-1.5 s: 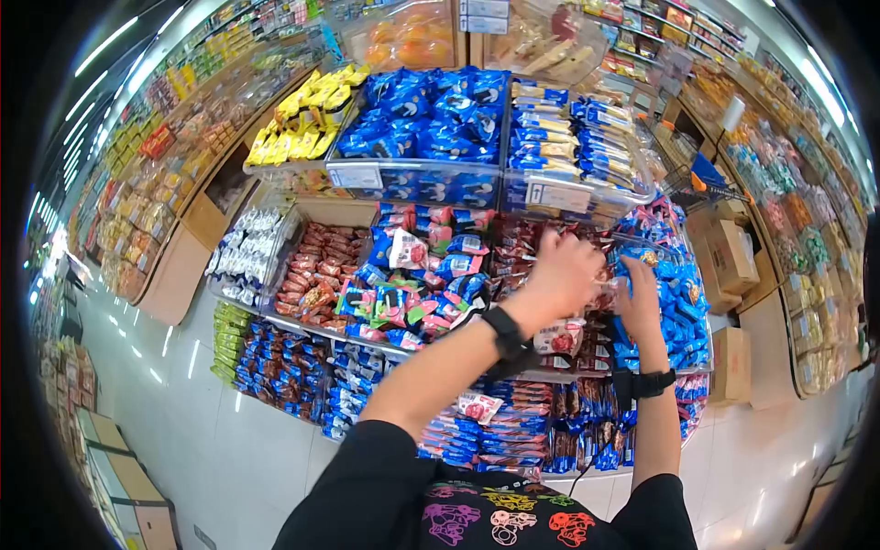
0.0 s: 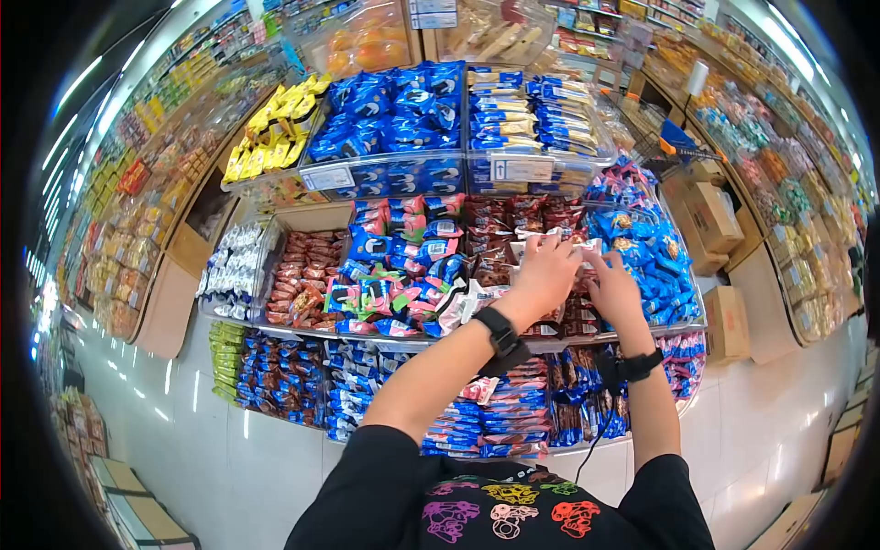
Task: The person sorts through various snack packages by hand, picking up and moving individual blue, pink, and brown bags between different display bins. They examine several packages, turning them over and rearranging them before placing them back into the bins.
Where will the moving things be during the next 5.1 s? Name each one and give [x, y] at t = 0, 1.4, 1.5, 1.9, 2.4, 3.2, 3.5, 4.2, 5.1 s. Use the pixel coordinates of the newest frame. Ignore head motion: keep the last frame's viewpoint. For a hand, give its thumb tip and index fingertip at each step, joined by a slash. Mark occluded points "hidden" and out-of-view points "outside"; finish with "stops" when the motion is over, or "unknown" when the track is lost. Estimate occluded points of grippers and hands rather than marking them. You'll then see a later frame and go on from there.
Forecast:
white and pink snack packet: [583, 250] [510, 244] hidden hidden hidden hidden hidden hidden hidden
blue cookie packet: hidden [408, 265] [406, 219] [393, 100] [358, 114] [348, 142] [349, 132] hidden hidden
left hand: [564, 270]/[568, 260] [395, 275]/[389, 266] [391, 235]/[380, 226] [369, 115]/[365, 111] [348, 151]/[345, 138] [321, 159]/[325, 148] [333, 142]/[333, 132] [325, 99]/[324, 87] [346, 109]/[340, 93]
right hand: [592, 280]/[589, 254] [421, 276]/[428, 256] [421, 234]/[429, 211] [405, 111]/[411, 96] [370, 108]/[373, 101] [369, 147]/[356, 137] [365, 124]/[358, 114] [347, 88]/[351, 86] [396, 119]/[390, 105]

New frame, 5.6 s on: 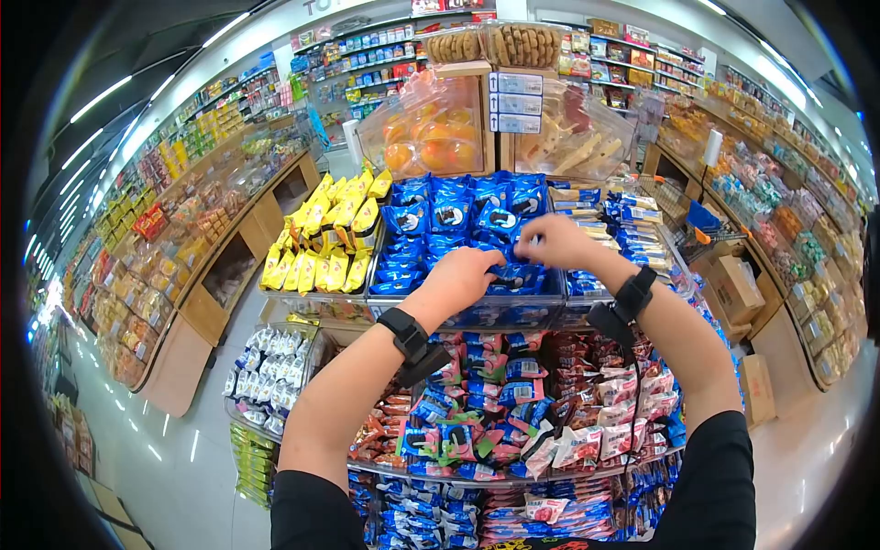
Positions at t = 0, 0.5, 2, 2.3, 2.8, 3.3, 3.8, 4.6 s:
blue cookie packet: [528, 203] [528, 195] [527, 204] [528, 201] [518, 201] [505, 213] [502, 199] [508, 203]
left hand: [495, 278]/[501, 261] [486, 278]/[496, 263] [492, 293]/[502, 271] [489, 294]/[498, 273] [489, 297]/[497, 273] [490, 296]/[495, 272] [489, 295]/[495, 272] [486, 281]/[489, 264]
right hand: [520, 253]/[522, 248] [528, 215]/[539, 182] [527, 247]/[532, 222] [520, 253]/[530, 221] [518, 218]/[520, 181] [512, 234]/[498, 197] [517, 219]/[502, 191] [493, 212]/[494, 191]

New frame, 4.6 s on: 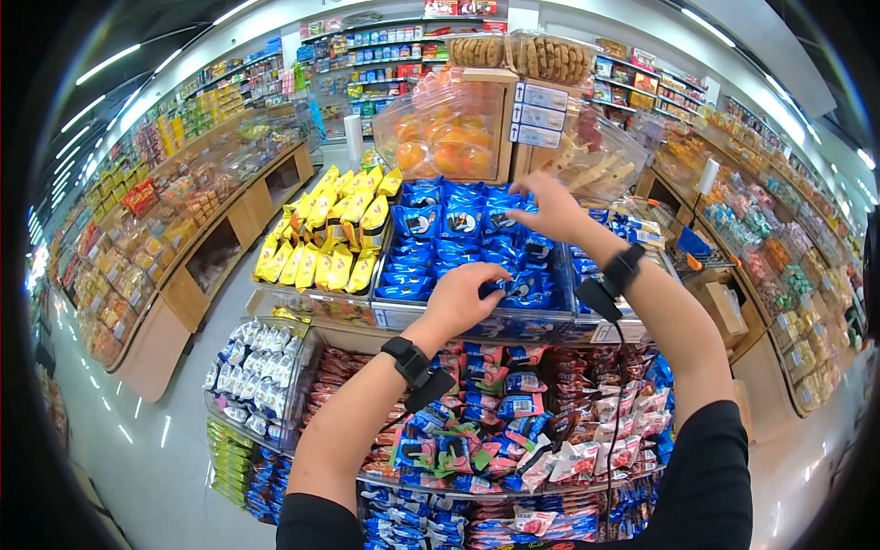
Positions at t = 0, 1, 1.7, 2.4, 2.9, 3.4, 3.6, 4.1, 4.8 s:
left hand: [500, 293]/[504, 276] [511, 305]/[502, 296] [515, 257]/[511, 247] [505, 290]/[503, 277] [505, 292]/[506, 280] [506, 291]/[510, 280] [505, 292]/[508, 281] [511, 282]/[509, 270] [492, 224]/[496, 207]
right hand: [511, 223]/[513, 202] [548, 210]/[547, 200] [535, 261]/[534, 248] [558, 290]/[533, 267] [540, 263]/[536, 247] [536, 263]/[535, 255] [539, 251]/[537, 243] [534, 232]/[517, 224] [527, 224]/[521, 212]

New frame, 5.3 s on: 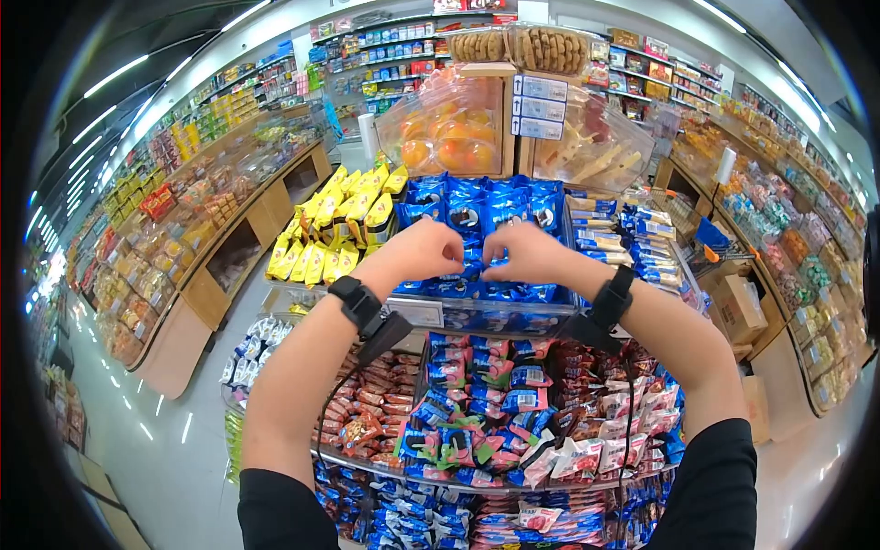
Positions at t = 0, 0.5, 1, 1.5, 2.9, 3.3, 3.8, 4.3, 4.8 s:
blue cookie packet: hidden hidden hidden hidden [450, 267] [457, 276] [457, 276] [457, 276] [453, 236]
left hand: [457, 268]/[458, 260] [451, 267]/[452, 261] [521, 267]/[523, 249] [514, 240]/[518, 230] [430, 290]/[431, 271] [438, 288]/[436, 274] [525, 309]/[526, 285] [418, 293]/[414, 281] [440, 245]/[445, 227]
right hand: [490, 271]/[492, 254] [558, 251]/[559, 242] [561, 257]/[554, 249] [542, 268]/[534, 249] [467, 280]/[470, 266] [554, 259]/[554, 252] [558, 269]/[552, 255] [505, 285]/[501, 267] [457, 252]/[474, 243]

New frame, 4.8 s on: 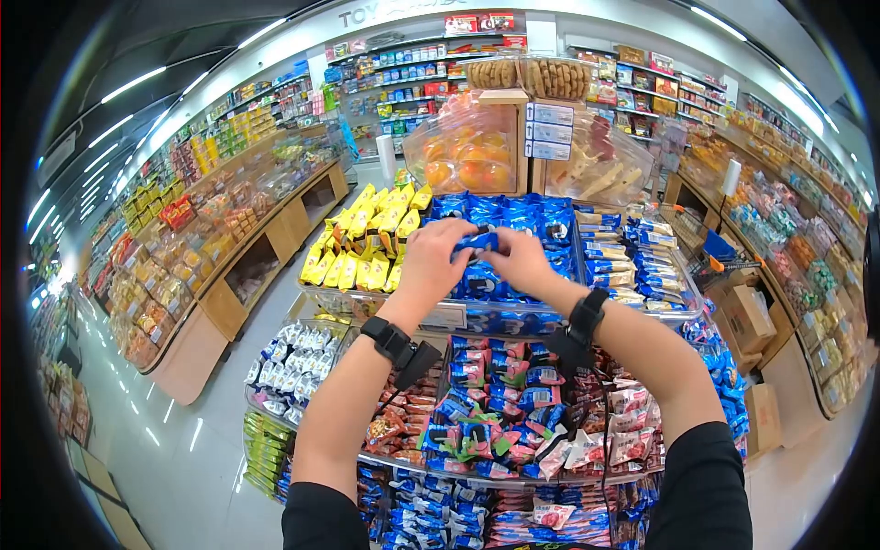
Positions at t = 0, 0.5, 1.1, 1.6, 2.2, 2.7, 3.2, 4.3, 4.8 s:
blue cookie packet: [477, 243] [457, 240] [477, 273] stops
pink and blue cookie packet: hidden hidden hidden hidden [444, 435] [460, 411] [458, 407] [462, 394] [472, 400]
left hand: [466, 251]/[471, 236] [434, 292]/[435, 278] [463, 288]/[463, 279] [463, 398]/[457, 385] [449, 437]/[442, 409] [460, 421]/[454, 392] [451, 419]/[454, 416] [450, 405]/[448, 382] [468, 408]/[470, 388]
right hand: [479, 259]/[494, 251] [471, 242]/[475, 241] [494, 289]/[505, 275] [554, 397]/[558, 383] [472, 456]/[475, 420] [510, 395]/[500, 377] [485, 377]/[491, 361] [510, 380]/[505, 359] [509, 376]/[509, 368]

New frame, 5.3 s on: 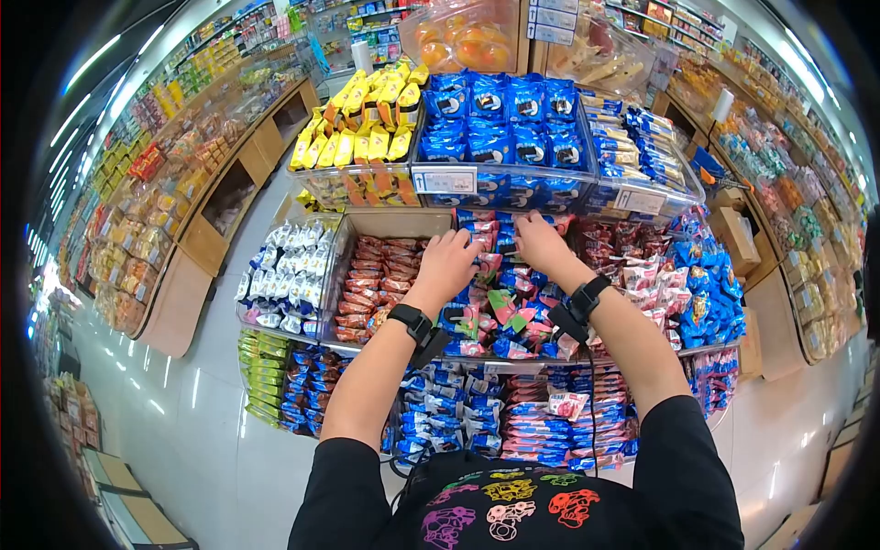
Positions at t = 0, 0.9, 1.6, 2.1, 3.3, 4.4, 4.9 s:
pink and blue cookie packet: [483, 261] [478, 279] [481, 269] stops
green and blue cookie packet: hidden hidden [500, 288] [520, 274] [507, 289] [508, 304] [508, 299]
left hand: [472, 266]/[477, 248] [462, 292]/[475, 267] [478, 291]/[480, 266] [491, 283]/[488, 266] [493, 299]/[495, 289] [490, 324]/[493, 305] [499, 296]/[494, 285]
right hand: [521, 242]/[520, 233] [487, 295]/[485, 266] [504, 306]/[506, 286] [522, 292]/[525, 267] [521, 296]/[517, 290] [526, 315]/[520, 297] [518, 313]/[518, 292]

